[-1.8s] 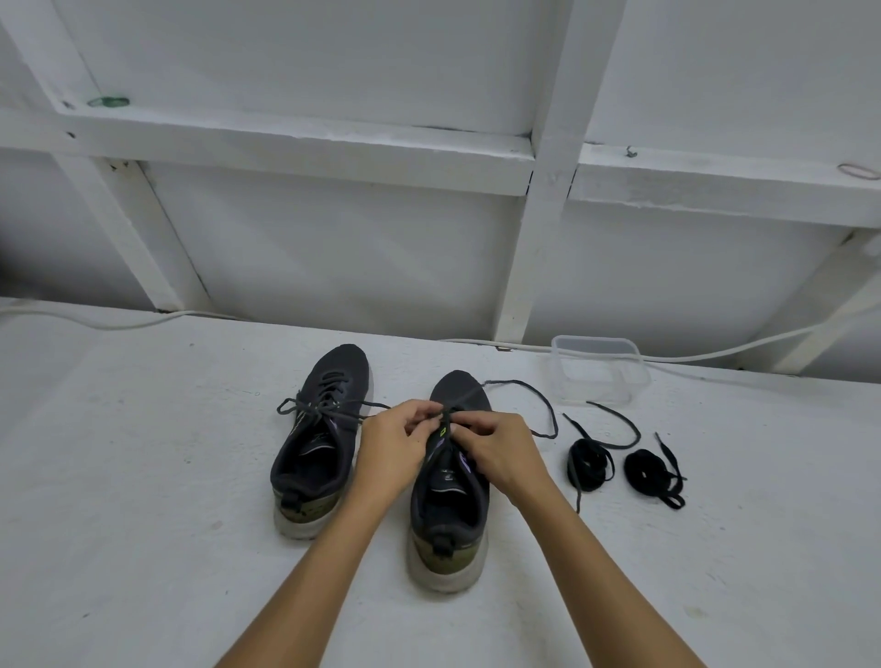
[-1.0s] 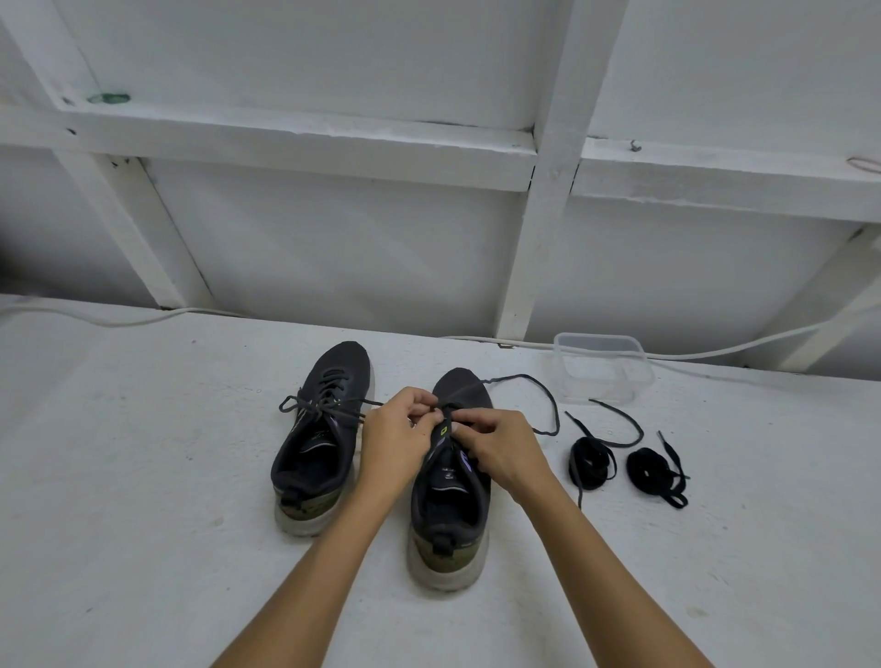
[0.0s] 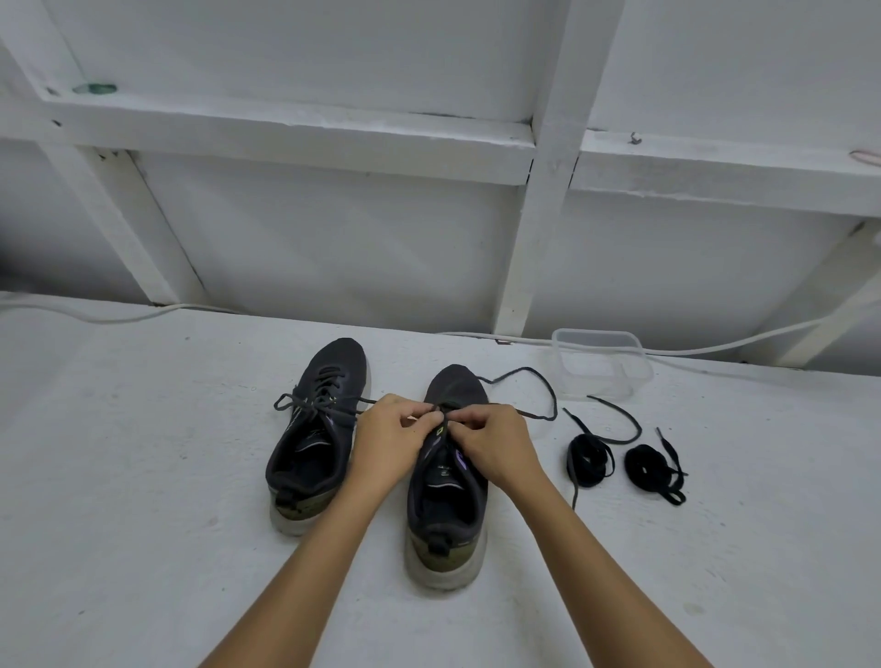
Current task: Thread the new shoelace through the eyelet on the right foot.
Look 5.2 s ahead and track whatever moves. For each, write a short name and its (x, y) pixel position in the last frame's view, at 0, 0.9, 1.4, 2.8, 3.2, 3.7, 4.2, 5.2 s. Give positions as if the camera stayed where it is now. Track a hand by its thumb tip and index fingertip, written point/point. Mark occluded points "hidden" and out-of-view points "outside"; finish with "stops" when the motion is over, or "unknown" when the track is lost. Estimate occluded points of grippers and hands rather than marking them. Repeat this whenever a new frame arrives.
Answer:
loose dark gray shoelace: (509, 383) (504, 391) (505, 423) (491, 414) (507, 422) (507, 427) (493, 405) (469, 411)
left hand: (436, 411)/(436, 405) (470, 415)/(459, 414) (453, 448)/(445, 440) (474, 436)/(454, 438) (476, 447)/(454, 436) (470, 456)/(447, 430) (464, 453)/(441, 434) (466, 452)/(441, 438)
right hand: (450, 421)/(443, 416) (488, 410)/(481, 415) (539, 401)/(535, 397) (485, 384)/(474, 407) (504, 351)/(490, 363) (475, 371)/(486, 398) (476, 342)/(461, 347) (463, 413)/(458, 399)

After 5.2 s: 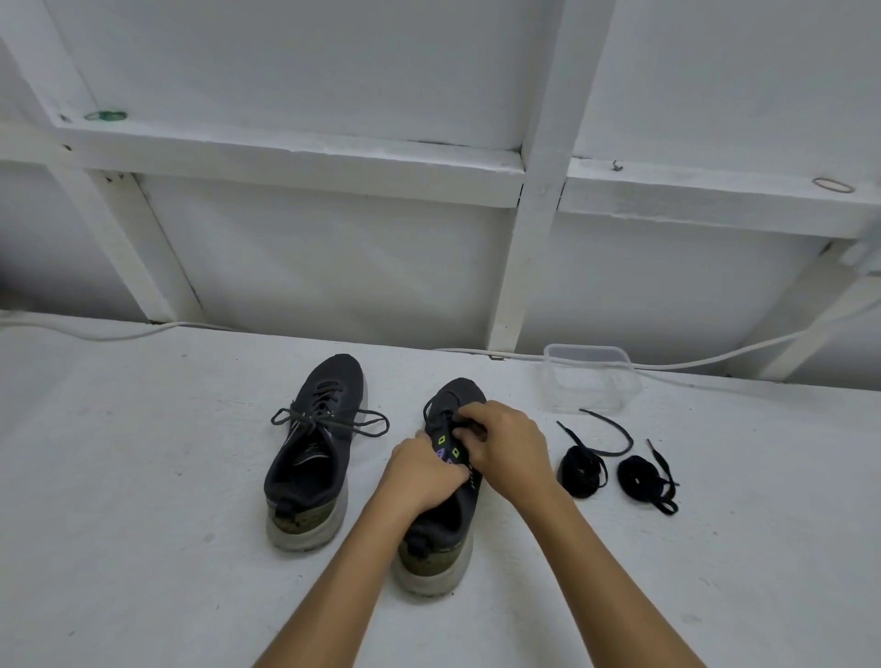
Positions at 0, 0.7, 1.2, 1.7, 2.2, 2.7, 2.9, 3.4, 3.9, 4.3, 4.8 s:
loose dark gray shoelace: (465, 424) (500, 425) (493, 412) (481, 425) (488, 402) (493, 391) (477, 383) (467, 375) (496, 385) stops
left hand: (462, 465)/(437, 452) (459, 462)/(428, 445) (472, 422)/(460, 399) (354, 388)/(352, 366) (483, 435)/(488, 418) (482, 387)/(491, 396) (405, 371)/(411, 360) (383, 349)/(402, 358) (443, 400)/(448, 398) (467, 441)/(458, 427) (461, 437)/(476, 432)
right hand: (459, 426)/(454, 412) (499, 389)/(503, 406) (488, 367)/(486, 374) (509, 421)/(527, 399) (496, 408)/(492, 422) (507, 393)/(517, 420) (532, 382)/(532, 402) (540, 396)/(528, 414) (514, 434)/(509, 435) (493, 443)/(487, 435) (487, 435)/(482, 429)

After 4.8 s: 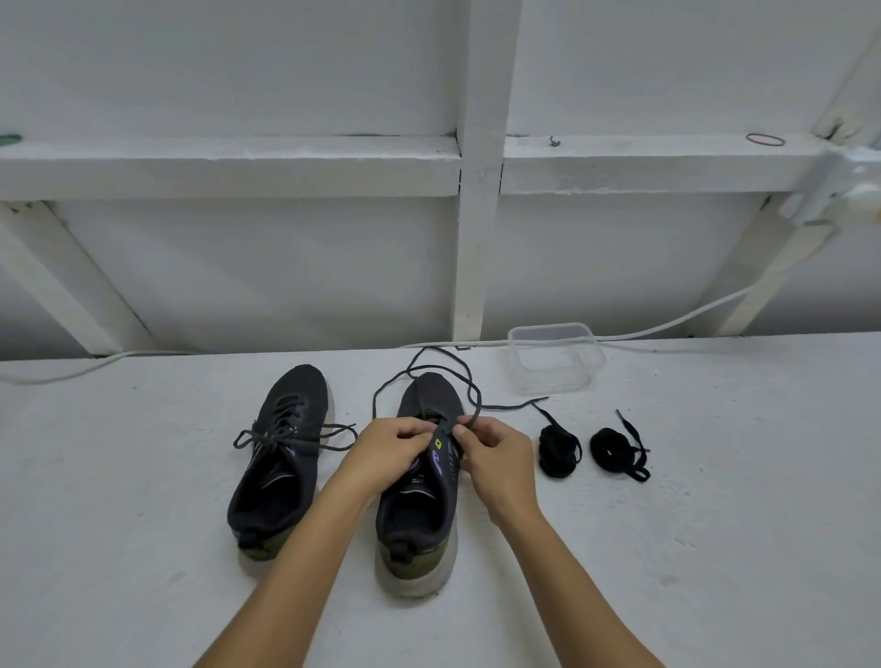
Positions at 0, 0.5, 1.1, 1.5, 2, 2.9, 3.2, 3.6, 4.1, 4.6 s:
dark gray sneaker with olive heel: (421, 485) (433, 485) (442, 485) (441, 486) (439, 485) (444, 486) (444, 486) (439, 485) stops
loose dark gray shoelace: (461, 381) (458, 379) (443, 387) (440, 382) (450, 365) (461, 386) (465, 392) (460, 391) (443, 393) (455, 400)
left hand: (430, 435)/(445, 429) (446, 431)/(449, 427) (428, 435)/(430, 439) (428, 439)/(430, 446) (429, 441)/(429, 449) (411, 435)/(413, 439) (413, 428)/(415, 431) (413, 418)/(416, 424) (411, 431)/(400, 438) (422, 419)/(399, 436)
right hand: (456, 430)/(451, 424) (458, 423)/(447, 413) (467, 450)/(488, 496) (464, 409)/(453, 390) (471, 359)/(474, 356) (484, 425)/(481, 426) (491, 407)/(488, 411) (409, 477)/(439, 465) (422, 465)/(440, 451) (425, 459)/(439, 451)

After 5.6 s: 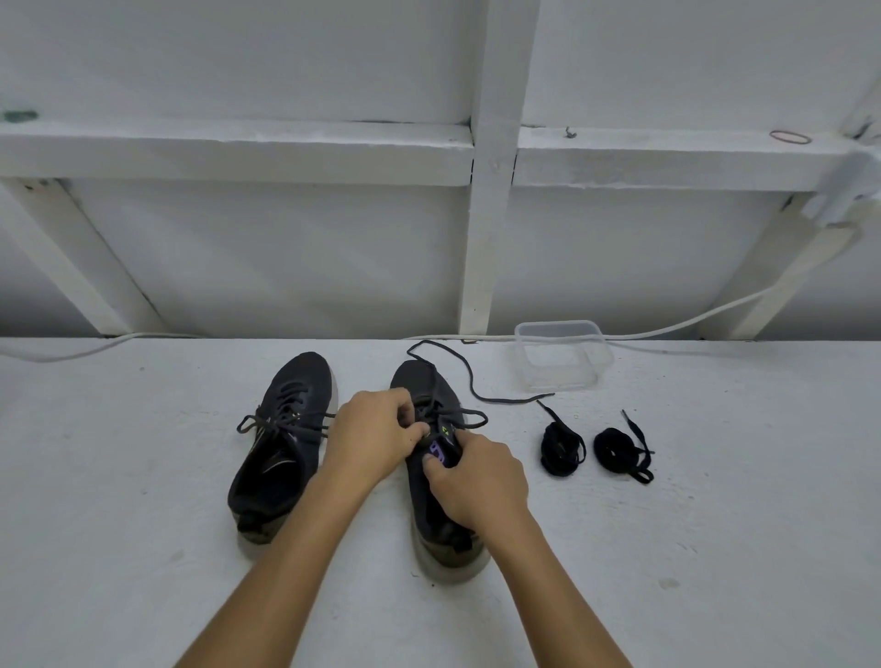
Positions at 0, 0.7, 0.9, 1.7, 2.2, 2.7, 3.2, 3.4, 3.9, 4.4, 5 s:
loose dark gray shoelace: (461, 399) (406, 372) (411, 359) (470, 368) (447, 342) (441, 345) (451, 376) (452, 387) (456, 378) (454, 383) (461, 383)
left hand: (425, 417)/(410, 421) (360, 342)/(350, 360) (382, 339)/(382, 361) (445, 392)/(435, 391) (435, 312)/(448, 324) (399, 324)/(402, 330) (351, 285)/(368, 278) (360, 319)/(378, 312) (398, 356)/(419, 352) (417, 368)/(421, 385) (379, 405)/(394, 409)
right hand: (428, 449)/(444, 449) (434, 450)/(448, 452) (421, 434)/(444, 438) (503, 331)/(482, 337) (452, 364)/(439, 365) (472, 316)/(458, 339) (558, 267)/(535, 265) (533, 349)/(539, 392) (449, 347)/(437, 356) (444, 383)/(432, 356) (486, 365)/(495, 346)

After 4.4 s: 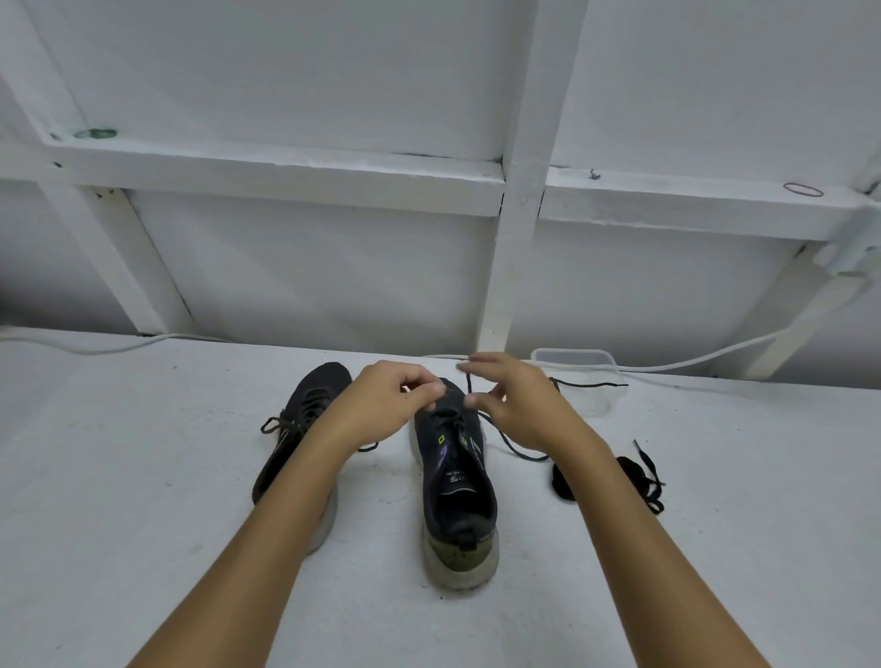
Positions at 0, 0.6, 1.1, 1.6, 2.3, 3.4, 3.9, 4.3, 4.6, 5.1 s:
loose dark gray shoelace: (474, 399) (479, 400) (456, 402) (453, 401) (459, 401) (474, 420) (509, 429) (492, 429) (502, 416) (489, 433)
left hand: (440, 382)/(444, 399) (400, 416)/(414, 420) (423, 438)/(426, 432) (436, 441)/(438, 439) (435, 424)/(441, 416) (441, 428)/(434, 434) (438, 431)/(436, 459) (478, 448)/(463, 458) (475, 472)/(466, 468) (473, 470)/(457, 442)
right hand: (464, 399)/(453, 372) (504, 385)/(513, 368) (457, 433)/(443, 434) (452, 435)/(442, 432) (462, 435)/(457, 441) (498, 419)/(484, 428) (547, 396)/(541, 399) (470, 443)/(473, 455) (490, 383)/(478, 405) (480, 450)/(481, 462)

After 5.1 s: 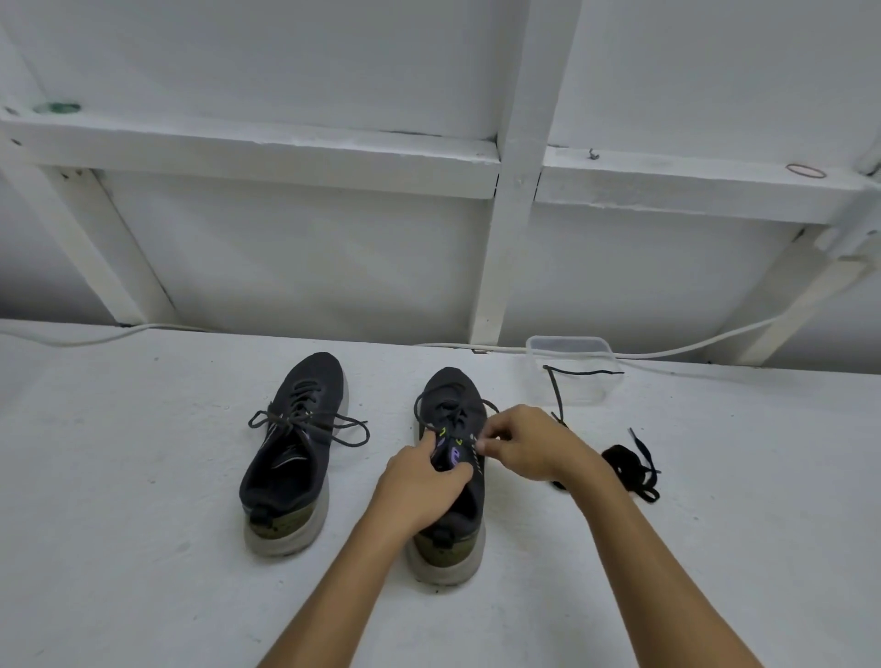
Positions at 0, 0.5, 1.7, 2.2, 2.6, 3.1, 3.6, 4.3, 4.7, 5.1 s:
loose dark gray shoelace: (485, 424) (501, 436) (492, 395) (459, 398) (476, 401) (481, 383) (472, 375) (463, 369) (478, 375) (477, 375)
left hand: (468, 462)/(451, 433) (468, 462)/(452, 425) (456, 393)/(454, 396) (355, 418)/(355, 386) (455, 412)/(462, 387) (467, 392)/(469, 354) (458, 382)/(459, 350) (388, 371)/(381, 349) (457, 427)/(454, 429) (454, 425)/(450, 430)
right hand: (475, 441)/(476, 453) (464, 413)/(477, 407) (478, 373)/(479, 379) (462, 444)/(463, 445) (486, 396)/(482, 408) (501, 381)/(503, 400) (489, 372)/(493, 391) (520, 397)/(511, 401) (478, 431)/(477, 425) (473, 429)/(470, 424)

